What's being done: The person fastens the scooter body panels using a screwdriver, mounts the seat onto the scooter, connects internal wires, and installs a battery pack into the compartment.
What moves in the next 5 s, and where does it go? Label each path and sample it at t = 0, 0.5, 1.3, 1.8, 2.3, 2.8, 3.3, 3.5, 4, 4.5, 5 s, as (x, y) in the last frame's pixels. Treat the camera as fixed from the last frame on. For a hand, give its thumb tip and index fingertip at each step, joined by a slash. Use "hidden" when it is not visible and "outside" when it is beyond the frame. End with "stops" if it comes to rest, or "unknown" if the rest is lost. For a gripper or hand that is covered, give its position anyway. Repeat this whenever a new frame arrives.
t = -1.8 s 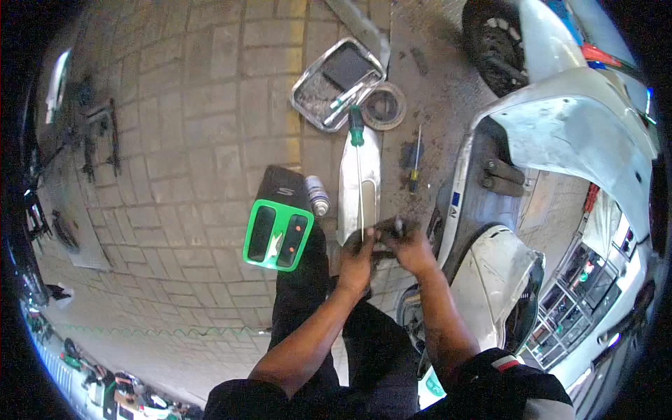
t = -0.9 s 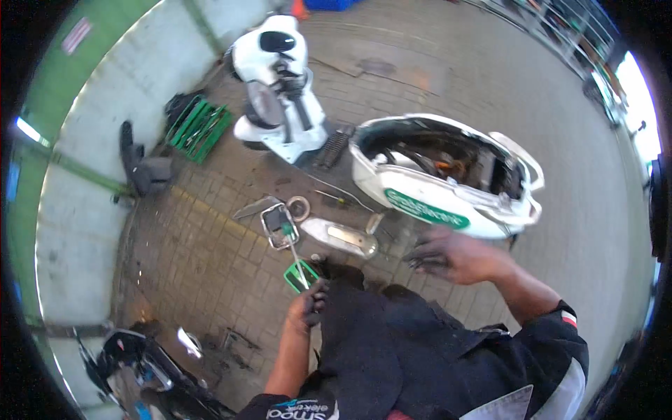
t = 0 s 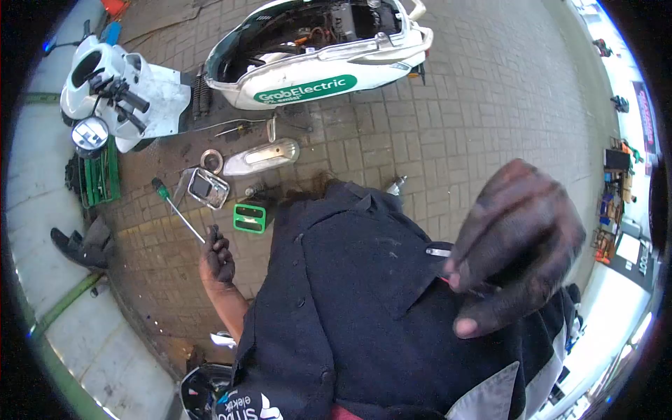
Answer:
long green-handled screwdriver: (180, 213) (163, 216) (150, 187) (175, 156) (227, 116) (251, 136) (218, 163) (207, 167) (192, 155) (199, 137) (169, 101)
small red-tipped pocket tool: (464, 283) (349, 308) hidden hidden hidden hidden hidden hidden hidden hidden hidden
left hand: (208, 230)/(215, 227) (190, 232)/(196, 230) (181, 205)/(186, 206) (198, 196)/(201, 198) (192, 203)/(194, 199) (175, 160)/(180, 157) (158, 148)/(164, 143) (148, 150)/(153, 146) (135, 145)/(137, 137) (137, 118)/(145, 109) (107, 71)/(117, 60)
right hand: (492, 308)/(480, 327) (425, 376)/(397, 373) (210, 332)/(184, 313) (211, 118)/(200, 77) (270, 77)/(270, 67) (296, 173)/(307, 149) (271, 202)/(279, 176) (261, 201)/(269, 176) (258, 187)/(265, 162) (265, 175)/(277, 158) (219, 139)/(223, 121)

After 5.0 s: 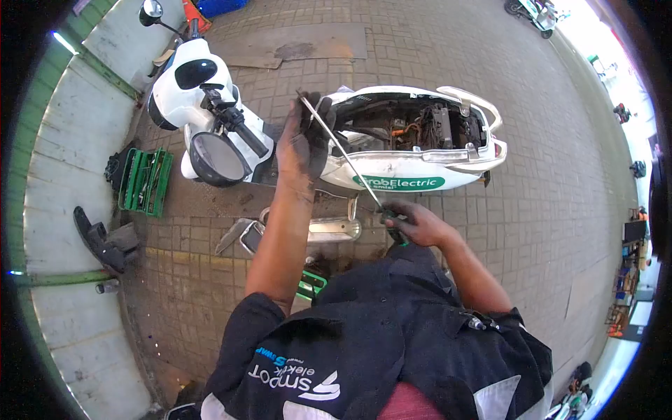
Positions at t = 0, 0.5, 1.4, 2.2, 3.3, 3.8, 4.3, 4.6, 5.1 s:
long green-handled screwdriver: (357, 173) (340, 135) (336, 147) (338, 141) stops
left hand: (292, 104)/(308, 99) (348, 212)/(343, 208) (333, 171)/(328, 172) (336, 165)/(328, 163) (328, 164)/(336, 166) (337, 168)/(331, 167) (336, 166)/(332, 165) (327, 164)/(335, 168) (335, 163)/(331, 166)
right hand: (389, 223)/(384, 206) (351, 177)/(344, 169) (342, 117)/(341, 118) (341, 123)/(343, 128) (336, 145)/(337, 150) stops

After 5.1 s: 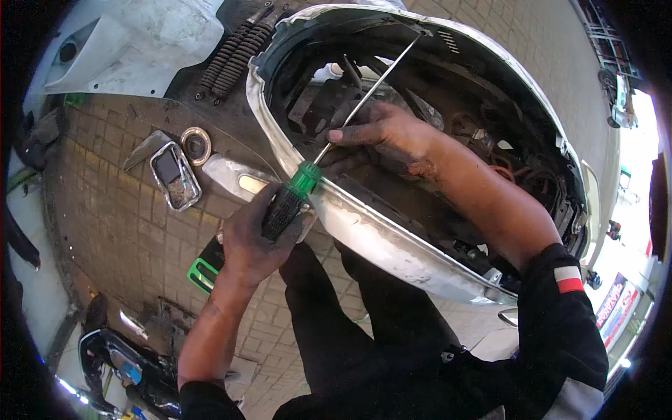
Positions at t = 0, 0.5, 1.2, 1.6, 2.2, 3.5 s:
long green-handled screwdriver: (338, 132) (337, 131) (336, 128) (342, 128) (311, 219) hidden
left hand: (295, 211)/(286, 192) (267, 197)/(296, 212) (300, 208)/(289, 198) (275, 178)/(312, 206) (284, 358)/(285, 330) unknown
right hand: (337, 139)/(328, 133) (337, 129)/(326, 124) (339, 128)/(330, 122) (344, 121)/(331, 113) (266, 340)/(290, 278) unknown

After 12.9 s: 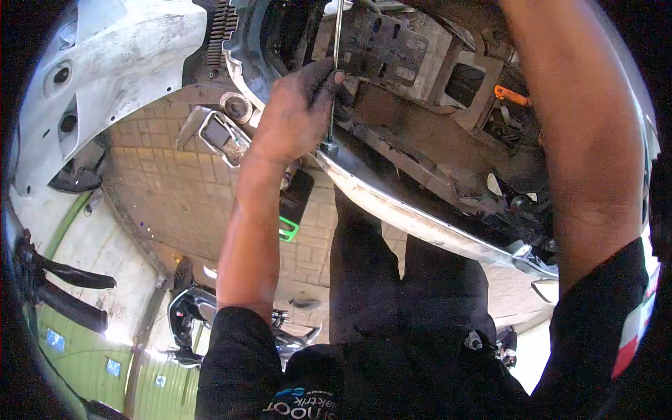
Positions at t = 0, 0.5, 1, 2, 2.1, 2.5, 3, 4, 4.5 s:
long green-handled screwdriver: hidden hidden (281, 16) (372, 132) (367, 121) (377, 131) stops

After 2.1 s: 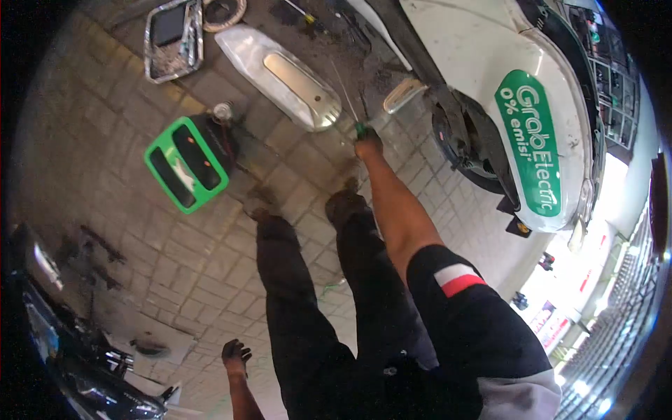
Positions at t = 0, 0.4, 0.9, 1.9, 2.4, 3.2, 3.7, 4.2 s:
long green-handled screwdriver: (351, 105) (354, 120) (354, 120) (354, 120) (354, 120) (354, 120) hidden hidden
left hand: (239, 343)/(238, 341) (244, 340)/(244, 338) (195, 351)/(189, 341) (132, 339)/(128, 321) (146, 404)/(141, 394) unknown
right hand: (357, 142)/(364, 133) (349, 165)/(356, 153) (308, 240)/(310, 223) (440, 339)/(432, 339) (539, 273)/(527, 255) unknown

